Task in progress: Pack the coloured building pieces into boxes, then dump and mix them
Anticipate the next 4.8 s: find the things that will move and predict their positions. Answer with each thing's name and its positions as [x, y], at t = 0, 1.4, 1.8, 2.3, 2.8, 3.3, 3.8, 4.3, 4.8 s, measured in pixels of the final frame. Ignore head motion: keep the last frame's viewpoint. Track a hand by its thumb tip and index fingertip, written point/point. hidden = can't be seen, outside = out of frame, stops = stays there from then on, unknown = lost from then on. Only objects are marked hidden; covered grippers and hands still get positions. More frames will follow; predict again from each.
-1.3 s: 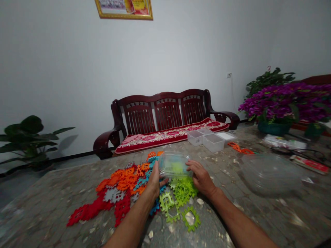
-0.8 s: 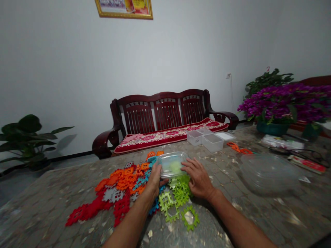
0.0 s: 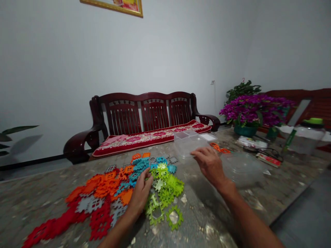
clear rounded plastic container: [192, 147] [227, 158] stops
translucent rectangular box: [199, 143] [196, 142] [199, 144] [210, 150] stops
translucent box with lid beside it: [183, 137] [183, 137] [183, 137] [183, 137] [185, 137] [196, 139] stops
pile of coloured building pieces: [119, 193] [120, 190] [121, 190] [122, 188] [127, 185] [123, 191] [124, 191] [126, 192] [130, 190]
left hand: [152, 175]/[150, 169] [165, 202]/[172, 193] [163, 200]/[170, 193] [163, 200]/[169, 193] [170, 203]/[168, 194] [164, 200]/[169, 194] [163, 199]/[167, 188] [144, 189]/[153, 177] [112, 179]/[116, 170]
right hand: [196, 157]/[191, 155] [198, 150]/[195, 142] [201, 148]/[202, 149] [194, 146]/[194, 143] [185, 141]/[185, 142] [190, 147]/[189, 144] [184, 158]/[183, 153] [171, 161]/[168, 163] [171, 159]/[170, 162]

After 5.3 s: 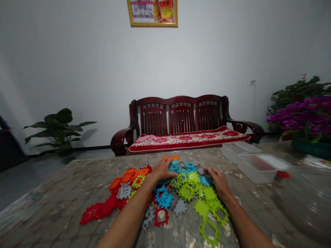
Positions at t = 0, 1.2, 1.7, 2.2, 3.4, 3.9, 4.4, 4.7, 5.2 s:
pile of coloured building pieces: [163, 192] [168, 190] [167, 191] [162, 196] [161, 196] [162, 197] [160, 199] [158, 199] [159, 203]
left hand: [175, 176]/[172, 160] [176, 159]/[171, 153] [176, 162]/[173, 159] [171, 169]/[172, 169] [149, 170]/[150, 169] unknown
right hand: [207, 167]/[203, 171] [204, 169]/[202, 170] [204, 170]/[200, 170] [204, 170]/[201, 170] [205, 170]/[201, 170] [202, 171]/[201, 167] [189, 172]/[186, 173] [173, 174]/[169, 174] [197, 187]/[194, 177]

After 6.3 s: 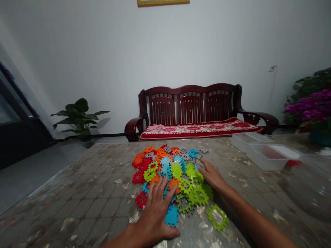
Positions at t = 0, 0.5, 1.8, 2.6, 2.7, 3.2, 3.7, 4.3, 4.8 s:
pile of coloured building pieces: [171, 179] [168, 175] [167, 169] stops
solid green square building piece: hidden hidden [208, 187] [209, 184] [211, 183] [205, 201] [204, 195] [202, 184] [203, 183]
left hand: [174, 232]/[176, 187] [185, 207]/[187, 181] [163, 171]/[166, 162] [191, 222]/[197, 210] [189, 216]/[195, 207] [174, 193]/[182, 176] [168, 175]/[170, 164] [173, 192]/[176, 182] [176, 217]/[180, 203]
right hand: [197, 167]/[196, 162] [191, 173]/[193, 163] [190, 162]/[188, 158] [213, 187]/[206, 177] [213, 184]/[207, 175] [210, 215]/[198, 193] [209, 207]/[201, 194] [202, 185]/[201, 179] [203, 184]/[202, 179]

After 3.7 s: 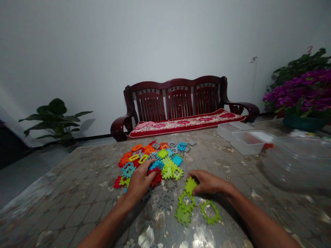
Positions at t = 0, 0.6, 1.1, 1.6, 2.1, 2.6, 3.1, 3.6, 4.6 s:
solid green square building piece: [191, 185] [189, 175] [189, 175] [189, 174] [190, 173] [189, 175] [188, 184] [186, 170] hidden
small bunch of green building pieces: [185, 207] [185, 207] [185, 207] [186, 207] [186, 194] [186, 185] [185, 177] [185, 169] hidden
left hand: [154, 171]/[157, 160] [160, 187]/[163, 177] [164, 210]/[167, 197] [187, 228]/[189, 190] [187, 202]/[186, 189] unknown
right hand: [195, 196]/[189, 185] [188, 176]/[189, 171] [189, 175]/[189, 171] [189, 175]/[189, 170] [190, 173]/[189, 169] [189, 176]/[187, 171] [191, 194]/[186, 176] [185, 177]/[186, 164] [189, 168]/[186, 164]

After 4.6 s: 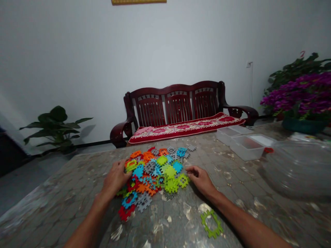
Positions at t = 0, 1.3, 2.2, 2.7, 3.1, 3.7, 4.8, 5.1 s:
pile of coloured building pieces: [153, 176] [143, 176] [133, 183] [128, 183] [135, 183] [131, 186] [119, 189] [110, 192]
left hand: [129, 170]/[128, 160] [182, 149]/[175, 146] [166, 151]/[158, 149] [162, 146]/[156, 146] [140, 153]/[137, 151] [130, 153]/[127, 154] [152, 155]/[149, 151] [146, 156]/[143, 152]
right hand: [189, 175]/[185, 171] [194, 165]/[193, 164] stops

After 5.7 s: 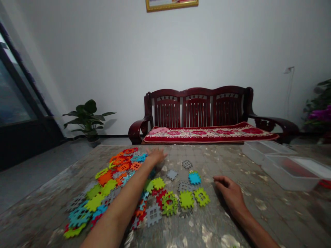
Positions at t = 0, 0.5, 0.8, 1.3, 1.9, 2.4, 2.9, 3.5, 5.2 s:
pile of coloured building pieces: [118, 187] [122, 193] [120, 193] [117, 191] [109, 193] [102, 193] [105, 195] [103, 193] [103, 197]
left hand: [167, 154]/[164, 149] [211, 173]/[201, 164] [196, 170]/[189, 162] [181, 168]/[175, 161] [172, 167]/[167, 160] [165, 165]/[165, 161] [215, 216]/[210, 189] [169, 184]/[167, 170] [166, 197]/[164, 182]

